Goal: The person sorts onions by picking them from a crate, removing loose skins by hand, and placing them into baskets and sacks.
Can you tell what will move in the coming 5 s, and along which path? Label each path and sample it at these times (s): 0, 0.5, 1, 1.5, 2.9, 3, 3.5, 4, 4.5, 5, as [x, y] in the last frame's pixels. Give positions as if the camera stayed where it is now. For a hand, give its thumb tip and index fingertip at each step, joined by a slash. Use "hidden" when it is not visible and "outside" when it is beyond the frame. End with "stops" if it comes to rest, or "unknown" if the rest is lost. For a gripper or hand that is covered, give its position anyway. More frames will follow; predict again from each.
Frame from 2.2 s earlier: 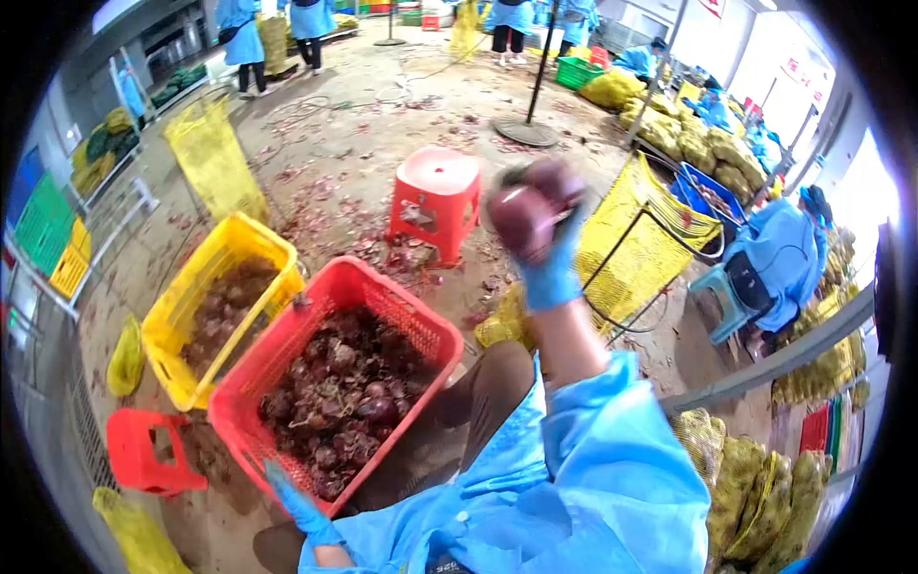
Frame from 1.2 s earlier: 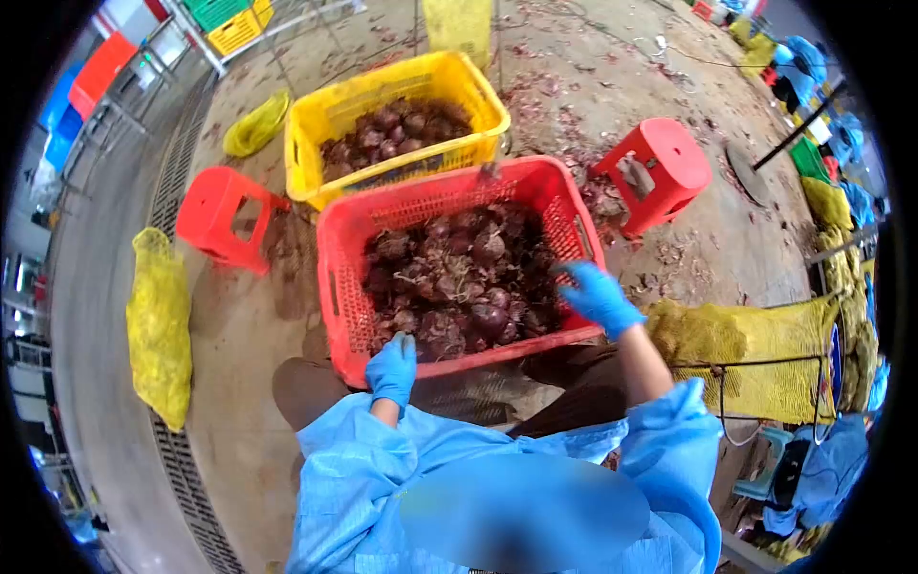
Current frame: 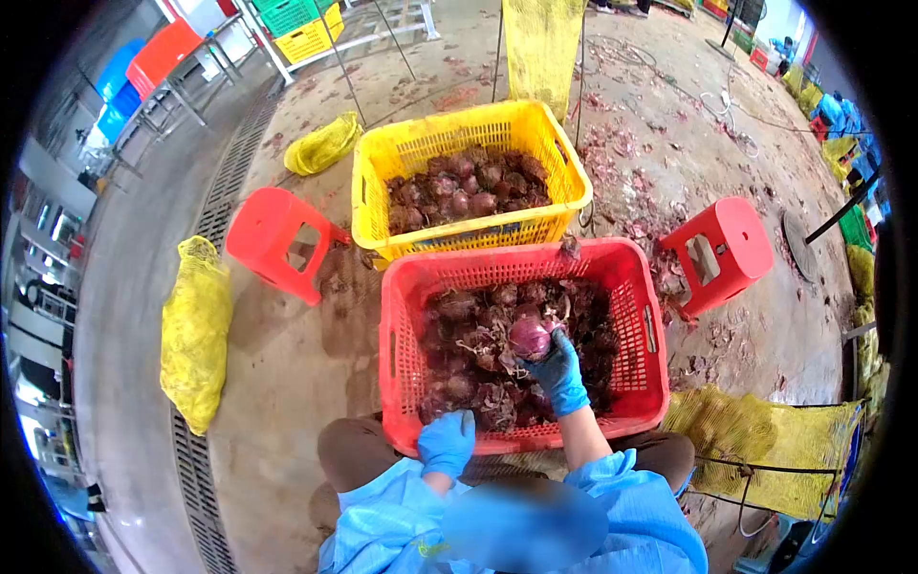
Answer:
red onion: [529, 337] [494, 391] [439, 402] [453, 402] hidden hidden hidden hidden hidden hidden
red onion: [546, 397] [546, 397] [546, 397] [546, 397] [546, 397] [546, 397] [546, 397] [547, 381] [520, 392] [506, 396]
left hand: [471, 416]/[461, 417] [503, 397]/[483, 374] [399, 392]/[431, 379] [413, 389]/[443, 377] [440, 387]/[447, 386] [450, 393]/[444, 385] [468, 417]/[459, 412] [468, 413]/[462, 412] [469, 414]/[462, 413] [467, 416]/[460, 402]
right hand: [559, 330]/[544, 317] [508, 382]/[500, 377] [501, 408]/[518, 377] [514, 386]/[508, 369] unknown

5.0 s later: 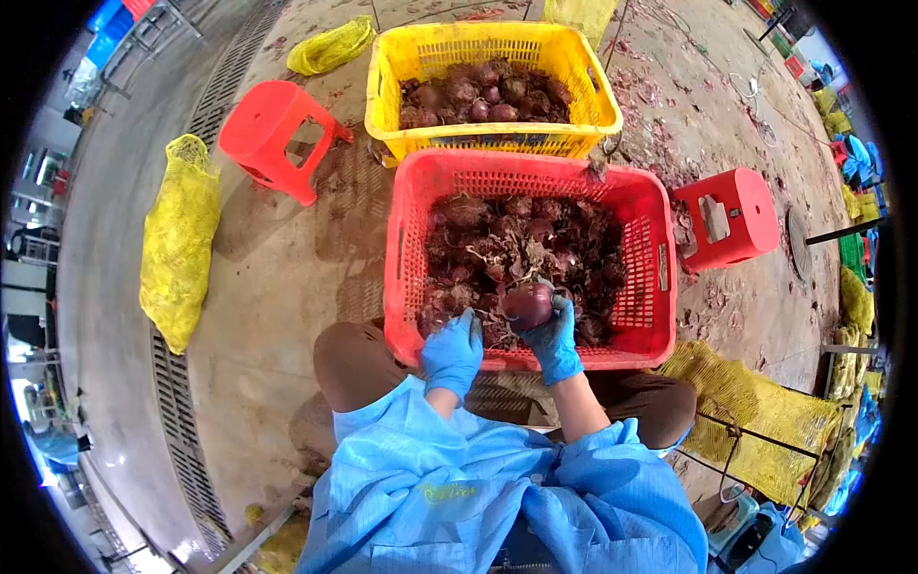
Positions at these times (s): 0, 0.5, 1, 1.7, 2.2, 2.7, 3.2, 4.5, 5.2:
red onion: [526, 306] [531, 154] hidden hidden hidden hidden hidden hidden hidden
red onion: hidden hidden hidden hidden [501, 227] [497, 306] [490, 283] [502, 57] hidden
left hand: [477, 326]/[469, 311] [479, 323]/[470, 321] [479, 325]/[471, 325] [480, 325]/[471, 324] [478, 325]/[472, 328] [484, 296]/[498, 294] [471, 283]/[479, 268] [467, 326]/[454, 319] [465, 325]/[457, 324]
right hand: [554, 297]/[536, 282] [589, 148]/[553, 136] [501, 274]/[504, 236] [579, 247]/[580, 239] [501, 244]/[499, 211] [486, 325]/[500, 282] [522, 296]/[518, 268] [576, 147]/[571, 127] [499, 280]/[509, 250]

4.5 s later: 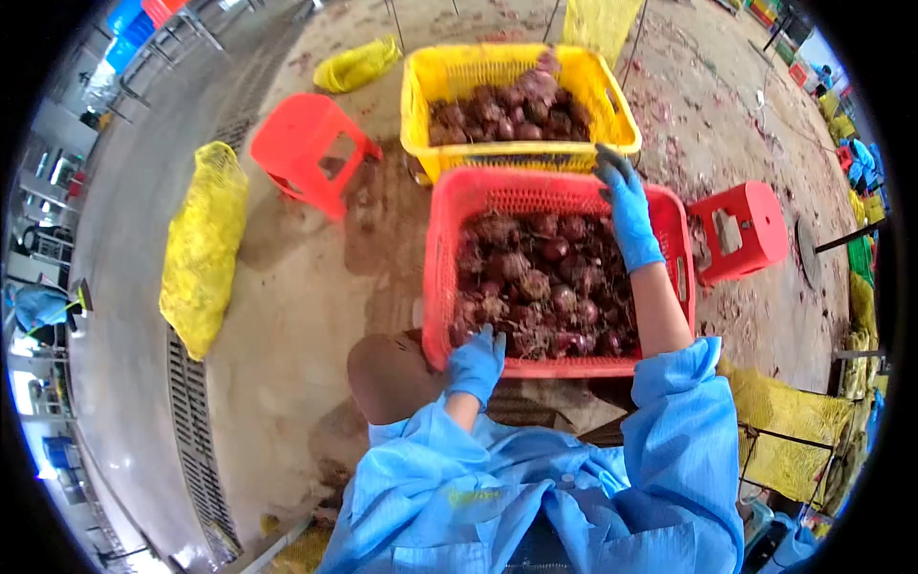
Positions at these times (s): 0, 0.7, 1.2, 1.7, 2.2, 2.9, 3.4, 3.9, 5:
red onion: [534, 284] [528, 274] [546, 307] [555, 267] hidden hidden hidden hidden hidden
red onion: hidden hidden hidden hidden [525, 255] [545, 254] [563, 225] [558, 239] hidden
left hand: [501, 336]/[488, 330] [499, 335]/[490, 335] [538, 330]/[512, 285] [516, 311]/[481, 272] [440, 250]/[415, 232] stops
right hand: [606, 166]/[600, 148] [528, 294]/[536, 265] [577, 307]/[547, 297] [594, 256]/[553, 247] [517, 263]/[526, 245] [554, 259]/[537, 240] [591, 222]/[545, 218] [582, 232]/[556, 232] [496, 256]/[508, 222]

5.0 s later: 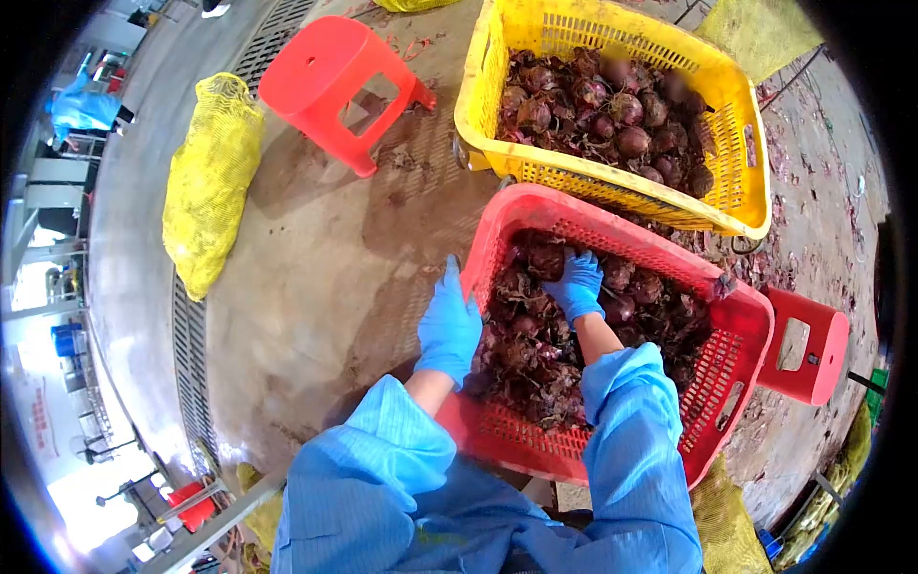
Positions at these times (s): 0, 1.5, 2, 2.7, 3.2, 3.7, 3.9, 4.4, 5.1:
red onion: [571, 263] [618, 346] hidden hidden hidden hidden hidden hidden hidden
red onion: hidden hidden hidden hidden [561, 374] [588, 413] [619, 391] hidden hidden
red onion: hidden hidden hidden hidden hidden hidden hidden [579, 348] [561, 397]
right hand: [545, 289]/[573, 250] [610, 365]/[629, 324] unknown

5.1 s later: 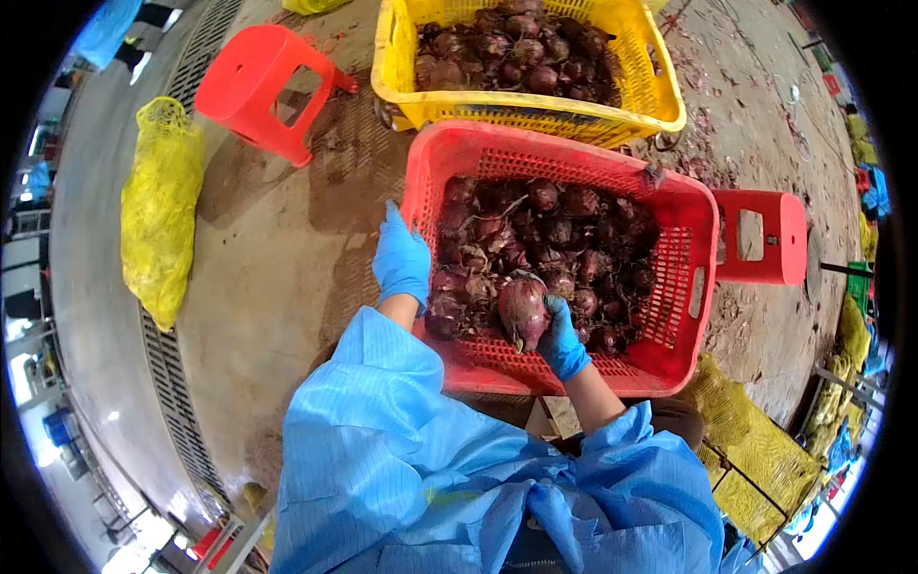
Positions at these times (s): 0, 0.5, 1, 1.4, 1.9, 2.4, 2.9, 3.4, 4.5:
red onion: [524, 309] [549, 331] [636, 377] [805, 529] hidden hidden hidden hidden hidden
red onion: [443, 317] hidden hidden hidden hidden [445, 297] [534, 327] [580, 379] [798, 518]
left hand: [416, 230]/[387, 203] [558, 354]/[560, 279] [643, 410]/[671, 358] [502, 316]/[478, 276] [447, 275]/[443, 261] [450, 324]/[440, 295] [530, 349]/[537, 304] [578, 402]/[594, 339] [498, 337]/[487, 283]
right hand: [547, 295]/[521, 282] [578, 311]/[528, 305] [662, 359]/[623, 330] unknown

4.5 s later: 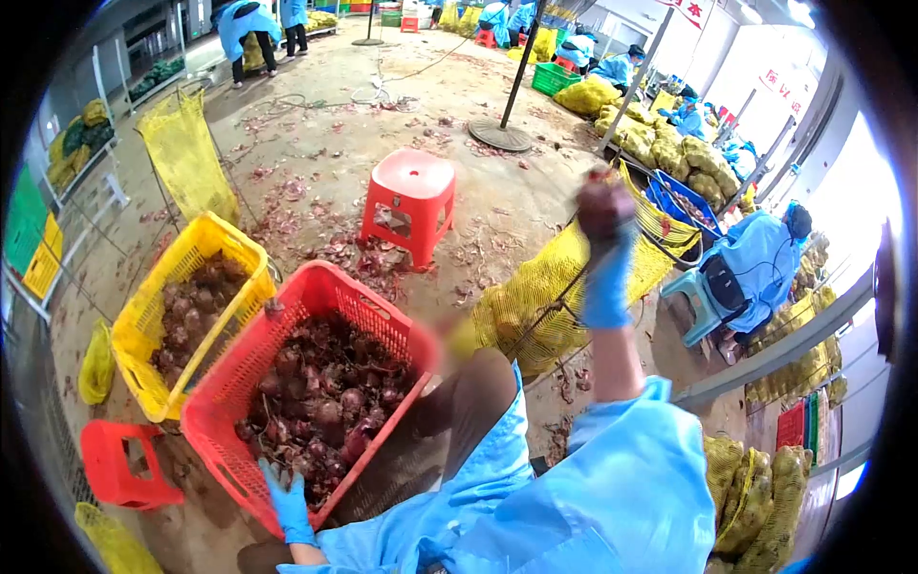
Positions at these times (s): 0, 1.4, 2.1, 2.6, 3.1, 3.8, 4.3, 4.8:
red onion: hidden [301, 466] [296, 446] [294, 435] [609, 198] hidden hidden hidden
left hand: [298, 475]/[261, 457] [301, 473]/[293, 460] [292, 435]/[295, 429] [262, 430]/[293, 420] [251, 446]/[267, 434] [265, 476]/[271, 474] [309, 484]/[306, 489] [302, 482]/[301, 485]
right hand: [624, 207]/[616, 187] [359, 417]/[355, 411] [357, 417]/[353, 410] [291, 451]/[277, 422] [638, 193]/[611, 175] [672, 178]/[670, 171] [357, 368]/[344, 358] [337, 426]/[317, 405]

